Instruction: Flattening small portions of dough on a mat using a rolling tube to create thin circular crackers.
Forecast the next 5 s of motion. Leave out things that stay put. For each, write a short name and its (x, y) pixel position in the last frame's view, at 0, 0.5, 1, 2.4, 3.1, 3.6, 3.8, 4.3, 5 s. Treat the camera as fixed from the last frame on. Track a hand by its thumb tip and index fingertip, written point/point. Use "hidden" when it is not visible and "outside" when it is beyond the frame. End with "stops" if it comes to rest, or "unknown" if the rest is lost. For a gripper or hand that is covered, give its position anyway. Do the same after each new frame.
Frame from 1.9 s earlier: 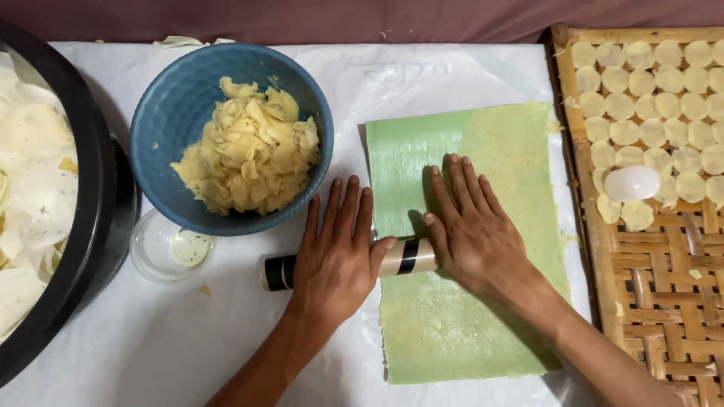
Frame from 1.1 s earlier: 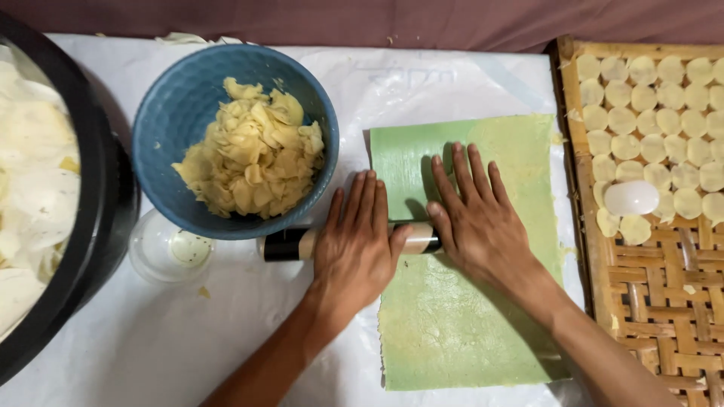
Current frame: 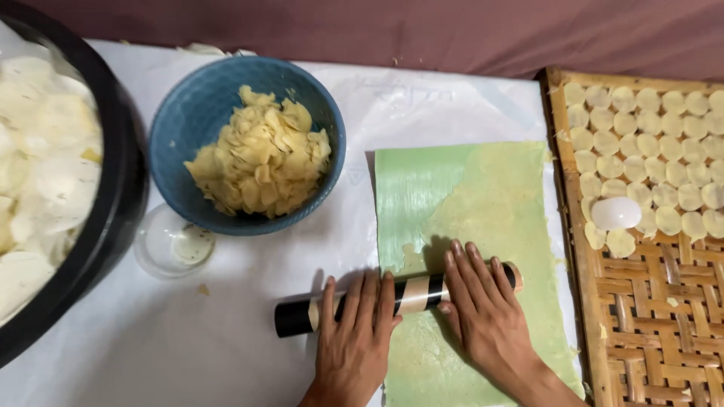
black-striped rolling tube: (398, 297) (396, 281) (389, 262) (374, 214) (373, 220) (373, 217) (372, 214) (367, 220) (366, 219)
small piece of dough: hidden hidden hidden hidden (331, 145) (316, 152) (327, 166) (363, 200) (409, 244)
left hand: (403, 315)/(387, 275) (413, 292)/(382, 245) (414, 263)/(377, 209) (375, 232)/(367, 212) (376, 235)/(367, 197) (372, 235)/(364, 209) (372, 233)/(363, 211) (372, 234)/(363, 197) (370, 232)/(361, 196)
right hand: (440, 303)/(446, 253) (427, 284)/(439, 231) (411, 248)/(422, 188) (330, 146)/(320, 130) (312, 150)/(320, 137) (313, 153)/(330, 168) (300, 192)/(320, 156) (392, 153)/(372, 168) (417, 254)/(408, 243)

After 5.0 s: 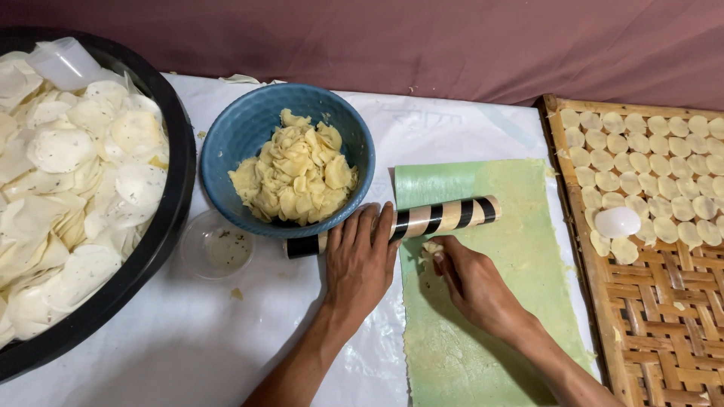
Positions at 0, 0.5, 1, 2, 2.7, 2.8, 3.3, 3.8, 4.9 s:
black-striped rolling tube: (395, 226) (394, 227) (395, 226) (398, 226) (411, 273) (411, 282) (411, 268) (415, 268) (421, 267)
small piece of dough: (431, 250) (429, 261) (423, 267) (414, 269) (420, 263) (421, 262) (426, 257) stops
left hand: (397, 239)/(391, 205) (397, 238)/(391, 206) (398, 238)/(393, 206) (401, 238)/(396, 205) (388, 273)/(410, 258) (385, 281)/(410, 267) (429, 268)/(411, 223) (428, 278)/(411, 227) (437, 255)/(420, 208)
right hand: (438, 259)/(429, 251) (438, 250)/(418, 256) (420, 268)/(421, 275) (427, 299)/(410, 277) (465, 309)/(455, 302) (457, 303)/(452, 275) (437, 268)/(447, 221) (439, 274)/(451, 223) (434, 235)/(441, 196)

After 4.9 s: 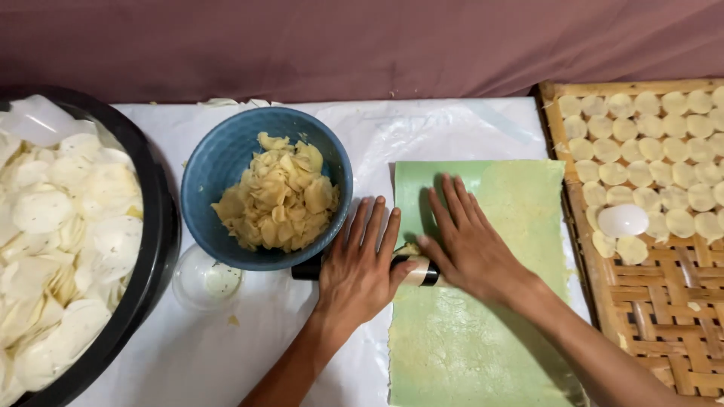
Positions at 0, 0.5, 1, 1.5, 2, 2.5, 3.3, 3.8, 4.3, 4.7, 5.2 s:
black-striped rolling tube: (404, 270) (401, 324) (392, 298) (397, 279) (399, 275) (401, 323) (405, 279) (407, 273) (396, 298) (399, 328) (419, 287)
green mat with flattened dough: (482, 283) (482, 301) (486, 298) (480, 296) (483, 298) (484, 311) (480, 305) (485, 305) (484, 315) stops
left hand: (417, 259)/(398, 210) (388, 329)/(387, 303) (387, 304)/(388, 281) (403, 261)/(386, 216) (411, 260)/(389, 213) (374, 311)/(396, 305) (413, 256)/(398, 211) (421, 247)/(400, 198) (380, 316)/(377, 285) (367, 328)/(385, 316) (401, 289)/(389, 250)
right hand: (417, 234)/(427, 188) (403, 217)/(394, 180) (430, 314)/(435, 263) (434, 264)/(440, 212) (427, 240)/(446, 188) (416, 250)/(411, 202) (437, 269)/(442, 218) (441, 249)/(448, 200) (410, 264)/(424, 191) (435, 342)/(449, 283) (433, 295)/(437, 247)

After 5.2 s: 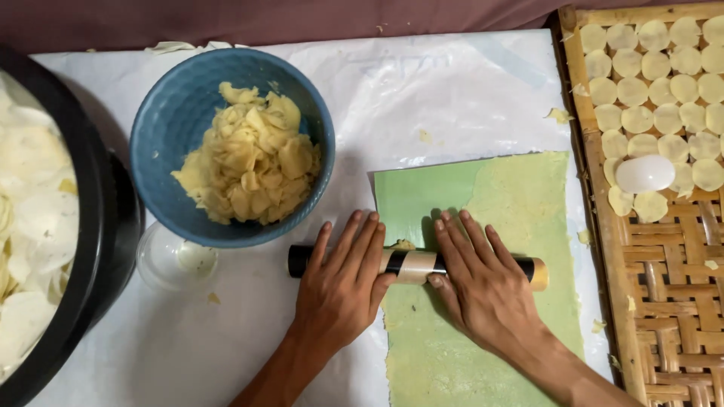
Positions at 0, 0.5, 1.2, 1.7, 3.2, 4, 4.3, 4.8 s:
black-striped rolling tube: (416, 267) (419, 241) (428, 236) (427, 256) (410, 291) (423, 282) (426, 269) (422, 254)
small piece of dough: (402, 245) (402, 245) (402, 245) (402, 245) (405, 237) (417, 243) stops
left hand: (396, 270)/(384, 226) (407, 210)/(377, 150) (400, 218)/(383, 174) (403, 258)/(385, 210) (390, 305)/(381, 271) (393, 301)/(397, 275) (398, 275)/(403, 250) (411, 254)/(395, 206)
right hand: (432, 275)/(438, 222) (437, 211)/(445, 153) (442, 206)/(459, 155) (451, 257)/(461, 201) (432, 259)/(422, 246) (463, 277)/(452, 252) (452, 278)/(451, 226) (449, 249)/(462, 193)

